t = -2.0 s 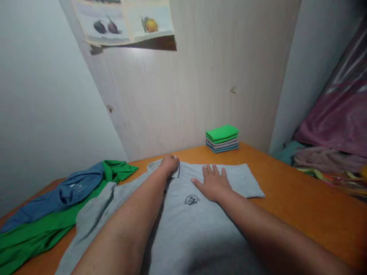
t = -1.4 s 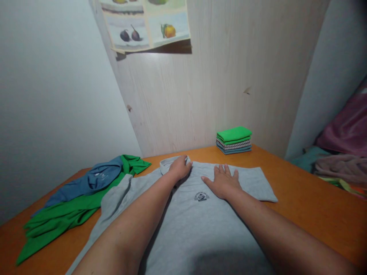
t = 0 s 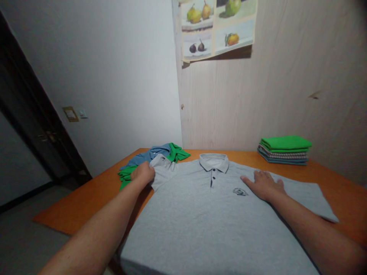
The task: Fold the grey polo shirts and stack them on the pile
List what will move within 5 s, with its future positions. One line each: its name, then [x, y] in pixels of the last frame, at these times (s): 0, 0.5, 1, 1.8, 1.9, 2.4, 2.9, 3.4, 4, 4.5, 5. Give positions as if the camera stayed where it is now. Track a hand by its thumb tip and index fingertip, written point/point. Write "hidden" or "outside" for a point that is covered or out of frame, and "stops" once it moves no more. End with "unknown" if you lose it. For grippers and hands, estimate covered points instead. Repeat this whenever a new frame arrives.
left hand: [152, 168]/[150, 169] [150, 167]/[150, 160] [160, 161]/[158, 162] [192, 172]/[192, 170] [192, 172]/[190, 169] [199, 165]/[196, 165] [203, 162]/[202, 159] [211, 162]/[210, 162] [213, 169]/[213, 165] [217, 171]/[216, 166] [213, 167]/[211, 160]

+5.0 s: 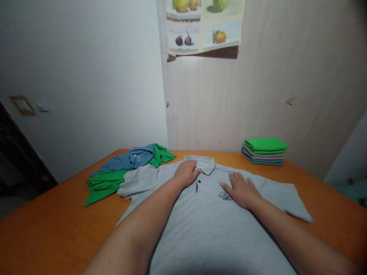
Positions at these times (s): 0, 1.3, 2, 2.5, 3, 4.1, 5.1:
left hand: [200, 170]/[198, 163] [127, 164]/[125, 165] [168, 156]/[167, 156] [158, 176]/[161, 178] [160, 165]/[163, 166] [162, 155]/[162, 157] [177, 166]/[177, 166]

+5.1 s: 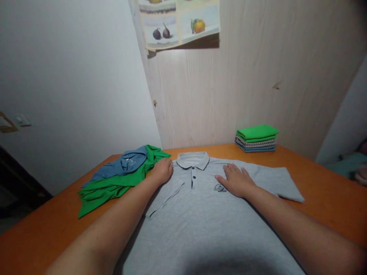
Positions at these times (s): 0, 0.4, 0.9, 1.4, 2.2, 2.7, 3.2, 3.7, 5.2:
grey polo shirt: [196, 228] [195, 227] [196, 227] [193, 235] [194, 230] [194, 230] [195, 231] [194, 232] hidden
left hand: [172, 165]/[172, 165] [178, 165]/[177, 165] [187, 167]/[181, 164] [160, 155]/[162, 161] [163, 173]/[163, 173] [165, 174]/[163, 169] [166, 187]/[162, 178] [178, 191]/[172, 180] unknown

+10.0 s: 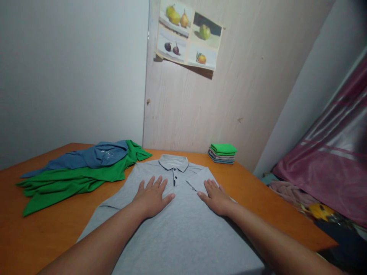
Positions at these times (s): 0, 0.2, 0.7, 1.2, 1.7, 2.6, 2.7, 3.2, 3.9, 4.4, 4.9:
grey polo shirt: [173, 225] [173, 228] [176, 229] [175, 226] [171, 214] [170, 216] [169, 216] [170, 218] [171, 222] [168, 228] [173, 238]
right hand: [198, 190]/[205, 181] [198, 193]/[205, 183] [198, 190]/[204, 181] [194, 179]/[198, 172] [179, 165]/[185, 159] [178, 163]/[183, 160] [178, 164]/[183, 160] [179, 163]/[184, 158] [178, 166]/[182, 160] [171, 188]/[175, 174] [172, 211]/[177, 189]

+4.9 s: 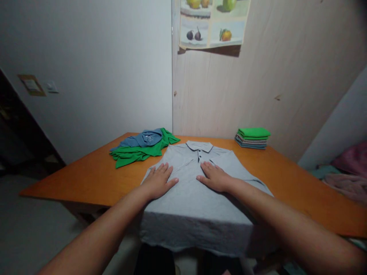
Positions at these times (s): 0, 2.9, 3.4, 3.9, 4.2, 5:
grey polo shirt: [198, 197] [202, 186] [199, 185] [204, 169] [201, 173] [203, 170]
right hand: [197, 178]/[201, 165] [257, 185]/[264, 186] [257, 157]/[260, 159] [243, 139]/[246, 139] [238, 148]/[240, 148] [232, 144]/[234, 144]

